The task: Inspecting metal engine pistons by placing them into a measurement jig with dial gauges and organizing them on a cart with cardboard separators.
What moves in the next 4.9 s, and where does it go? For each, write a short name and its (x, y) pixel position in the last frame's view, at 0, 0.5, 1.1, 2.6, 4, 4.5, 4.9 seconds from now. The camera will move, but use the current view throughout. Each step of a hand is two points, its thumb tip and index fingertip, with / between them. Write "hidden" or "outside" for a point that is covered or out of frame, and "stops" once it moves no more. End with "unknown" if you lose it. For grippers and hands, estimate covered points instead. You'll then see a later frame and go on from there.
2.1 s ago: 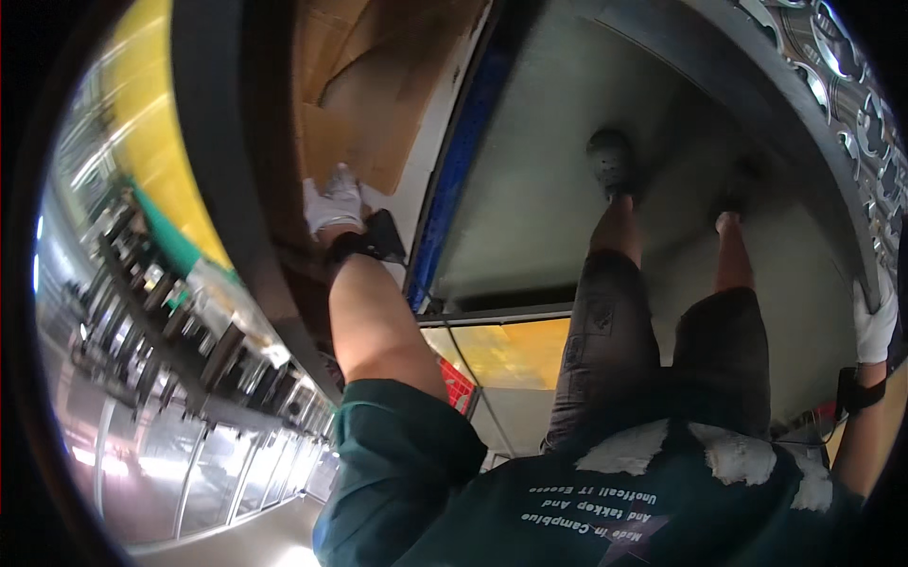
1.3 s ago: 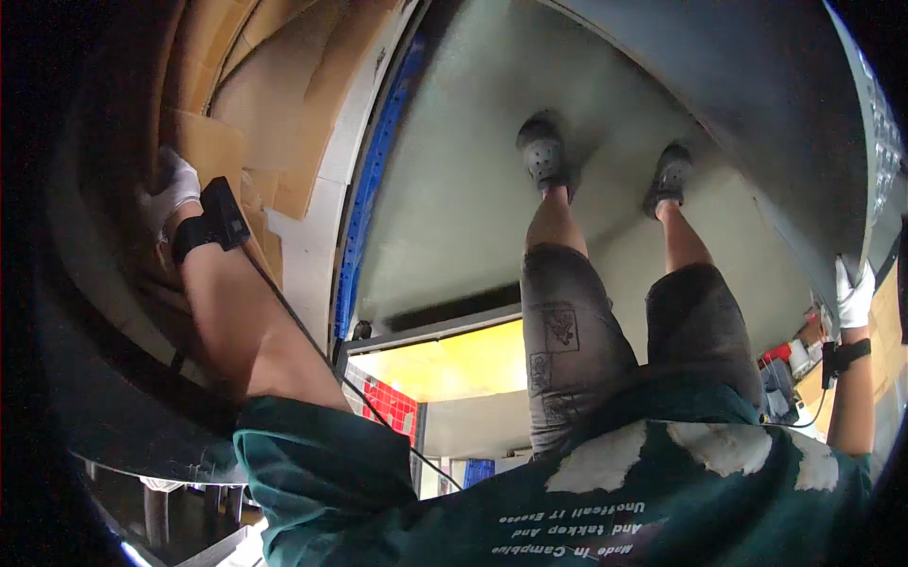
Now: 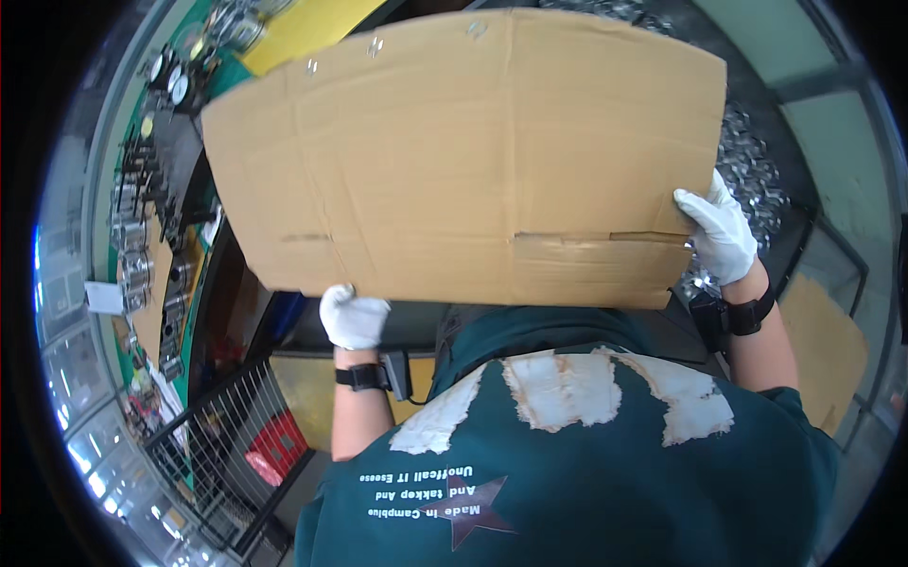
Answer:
cardboard sheet with white label: (468, 163) (651, 213) (621, 302) (611, 154) (629, 159) (658, 73) (600, 67)
left hand: (346, 283)/(354, 251) (586, 174)/(556, 96) (536, 273)/(554, 244) (463, 204)/(478, 192) (499, 198)/(516, 166) (512, 83)/(510, 42) (442, 133)/(431, 95)
right hand: (676, 196)/(670, 165) (708, 325)/(722, 312) (686, 346)/(688, 325) (712, 271)/(715, 265) (706, 267)/(707, 247) (736, 205)/(732, 189) (636, 158)/(634, 159)

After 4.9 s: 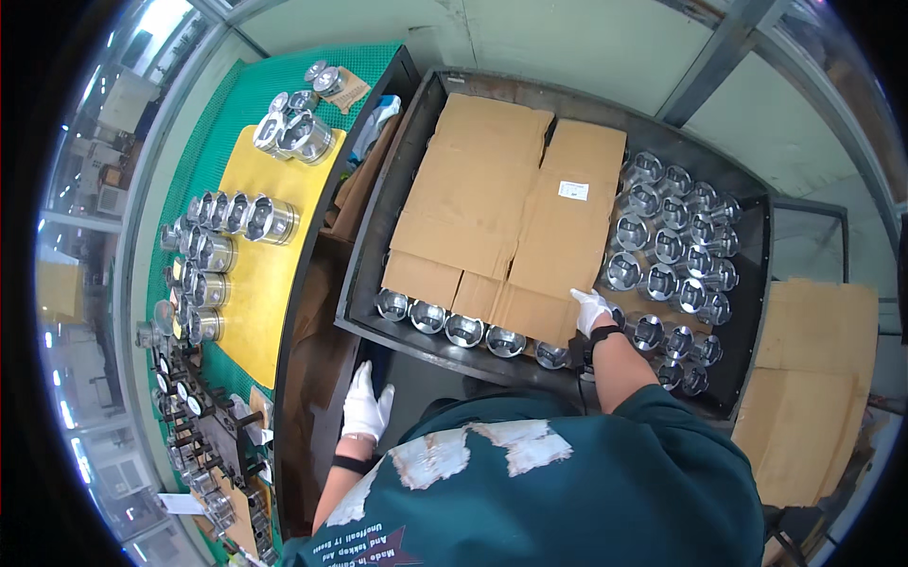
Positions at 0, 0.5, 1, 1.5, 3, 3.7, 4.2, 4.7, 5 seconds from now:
cardboard sheet with white label: (504, 213) (499, 208) (495, 200) (488, 201) (504, 185) (520, 204) stops
large taped cardboard sheet: (816, 347) (816, 347) (816, 347) (816, 347) (816, 347) (816, 347) (815, 340) (865, 388) (856, 298)
small stained cardboard sheet: (794, 432) (794, 432) (794, 432) (794, 432) (794, 432) (794, 432) (784, 432) (837, 427) (844, 368)
left hand: (389, 390)/(367, 362) (423, 399)/(402, 372) (433, 402)/(412, 376) (444, 277)/(436, 239) (450, 239)/(463, 190) (458, 297)/(467, 255) (543, 334)/(549, 286) (639, 349)/(641, 308) (733, 392)/(728, 347)
right hand: (571, 288)/(572, 284) (554, 287)/(566, 271) (525, 271)/(506, 227) unknown

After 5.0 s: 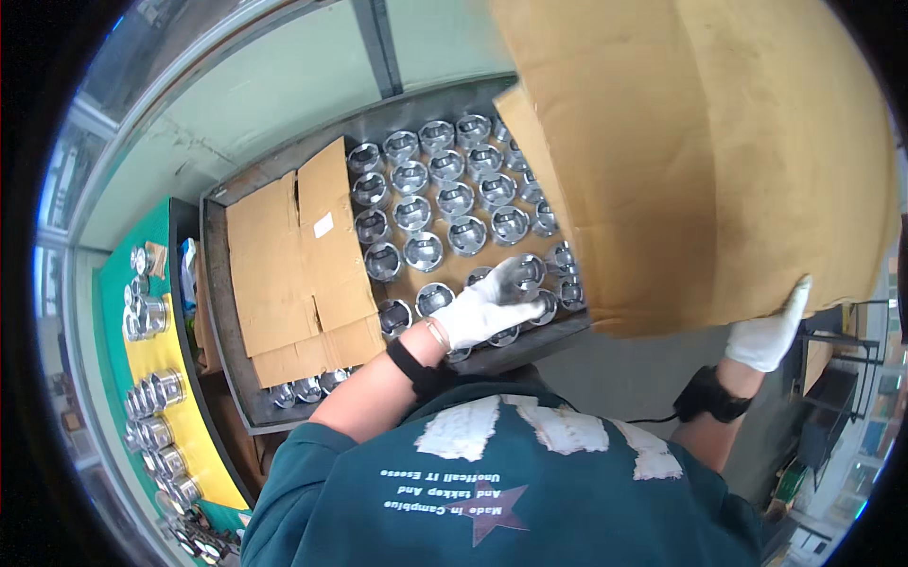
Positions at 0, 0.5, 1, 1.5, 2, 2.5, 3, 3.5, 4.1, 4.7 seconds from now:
large taped cardboard sheet: (681, 99) (481, 181) (469, 184) (518, 225) stops
small stained cardboard sheet: (717, 177) (499, 271) (491, 276) (525, 276) (522, 291) (622, 195) (473, 189) (386, 206) (367, 196) (378, 202)
left hand: (542, 308)/(526, 261) (418, 317)/(424, 311) (413, 310)/(418, 308) (370, 297)/(351, 259) (339, 318)/(316, 273) (338, 315)/(317, 267) (342, 315)/(316, 267) (345, 316)/(318, 269) (359, 322)/(350, 274) (351, 312)/(337, 291)
right hand: (801, 286)/(789, 259) (532, 350)/(545, 326) (511, 356)/(523, 331) (587, 326)/(586, 321) (600, 331)/(599, 319) (682, 259)/(673, 248) (543, 248)/(538, 241) (425, 267)/(422, 266) (439, 248)/(440, 220) (452, 301)/(458, 279)

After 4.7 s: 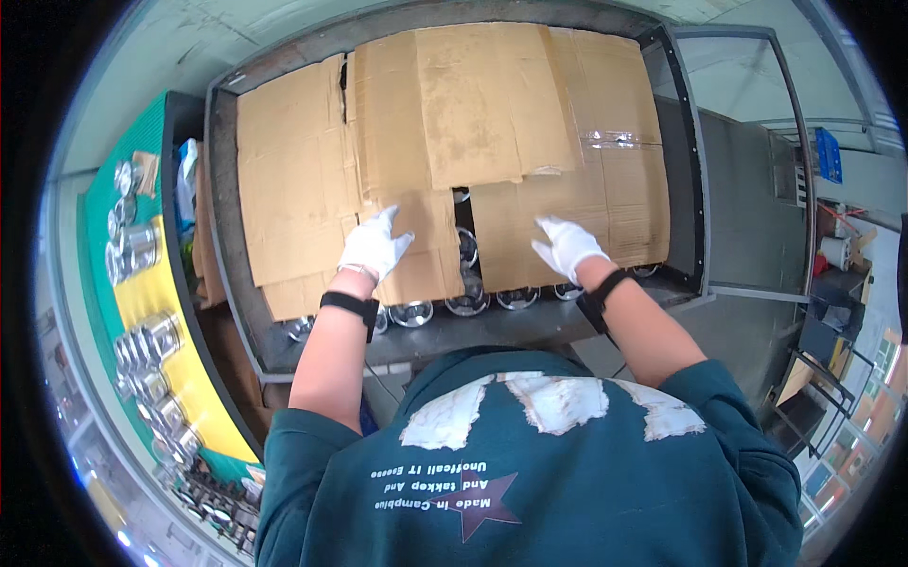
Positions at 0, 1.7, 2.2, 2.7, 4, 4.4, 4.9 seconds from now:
narrow plain cardboard sheet: hidden (270, 439) (289, 417) (309, 424) (353, 270) (352, 259) (355, 253)
left hand: (408, 239)/(390, 209) (314, 437)/(307, 441) (330, 423)/(326, 426) (371, 437)/(369, 438) (306, 307)/(282, 274) (314, 273)/(300, 215) (315, 276)/(300, 215)

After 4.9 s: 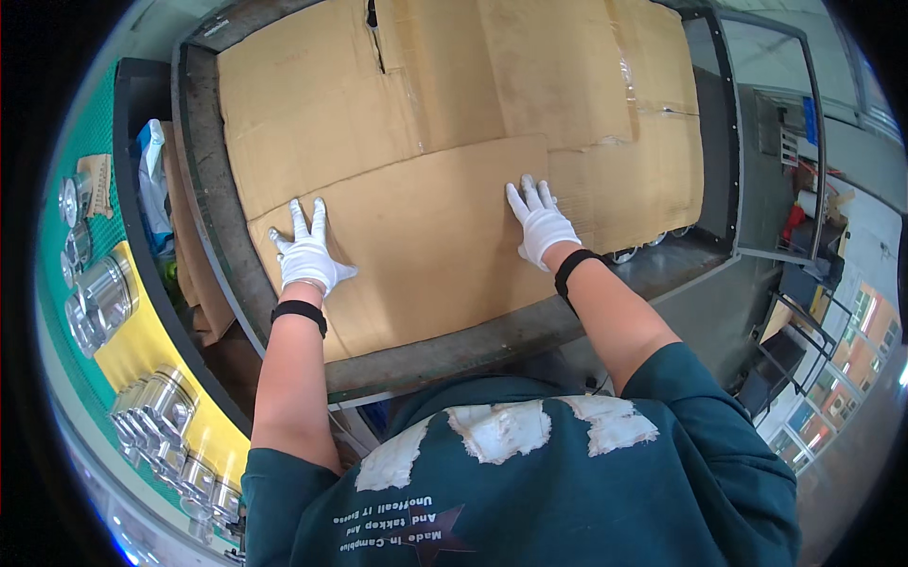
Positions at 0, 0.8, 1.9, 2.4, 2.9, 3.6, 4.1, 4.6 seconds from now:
large creased cardboard sheet: hidden hidden (279, 446) (290, 432) (369, 396) outside (497, 455) (687, 135)
left hand: (349, 274)/(316, 200) (432, 409)/(409, 392) (337, 443)/(340, 456) (336, 435)/(336, 439) (446, 424)/(445, 426) outside unknown
right hand: (529, 241)/(512, 185) (546, 274)/(541, 230) unknown

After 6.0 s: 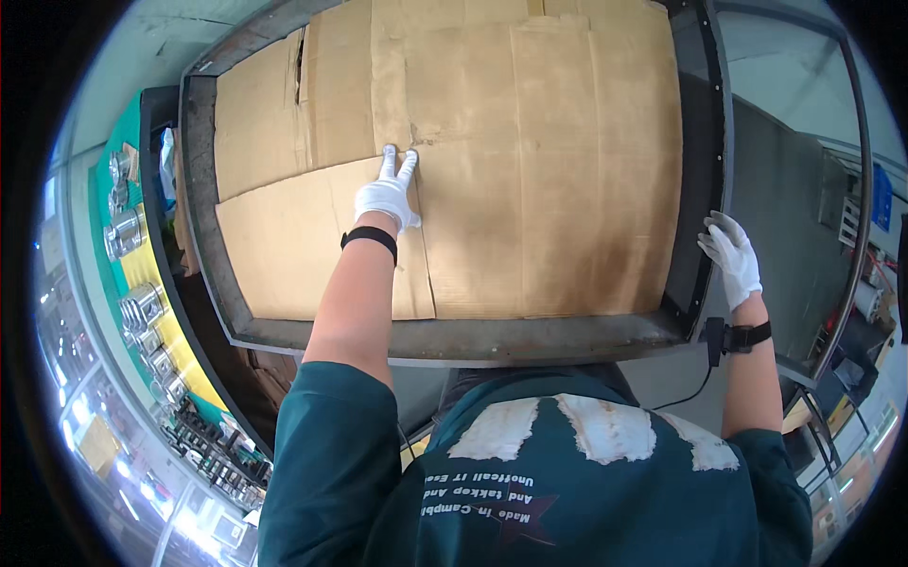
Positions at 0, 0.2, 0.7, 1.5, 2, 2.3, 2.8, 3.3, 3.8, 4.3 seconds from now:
large creased cardboard sheet: (539, 177) (550, 172) (464, 162) stops
pair of metal pistons: (142, 306) (142, 306) (142, 306) (142, 306) (142, 306) (157, 273) (158, 296) (249, 346) (371, 219) (374, 209)
pair of metal pistons: hidden hidden hidden (141, 323) (141, 323) (141, 323) (141, 323) (160, 297) (158, 304) (160, 283)
left hand: (413, 225)/(407, 153) (416, 223)/(409, 150) (432, 267)/(412, 212) (257, 542)/(244, 536) (254, 565)/(251, 559) (228, 497)/(227, 491) (173, 427)/(173, 419) (147, 288)/(146, 280) (148, 300)/(137, 297) (137, 283)/(135, 254)
right hand: (709, 230)/(707, 214) (642, 268)/(661, 227) (628, 258)/(639, 232) (359, 366)/(351, 332) (154, 313)/(135, 312) (148, 274)/(146, 276) (156, 298)/(154, 289) (257, 360)/(258, 339) (372, 232)/(387, 211) (375, 221)/(386, 201)

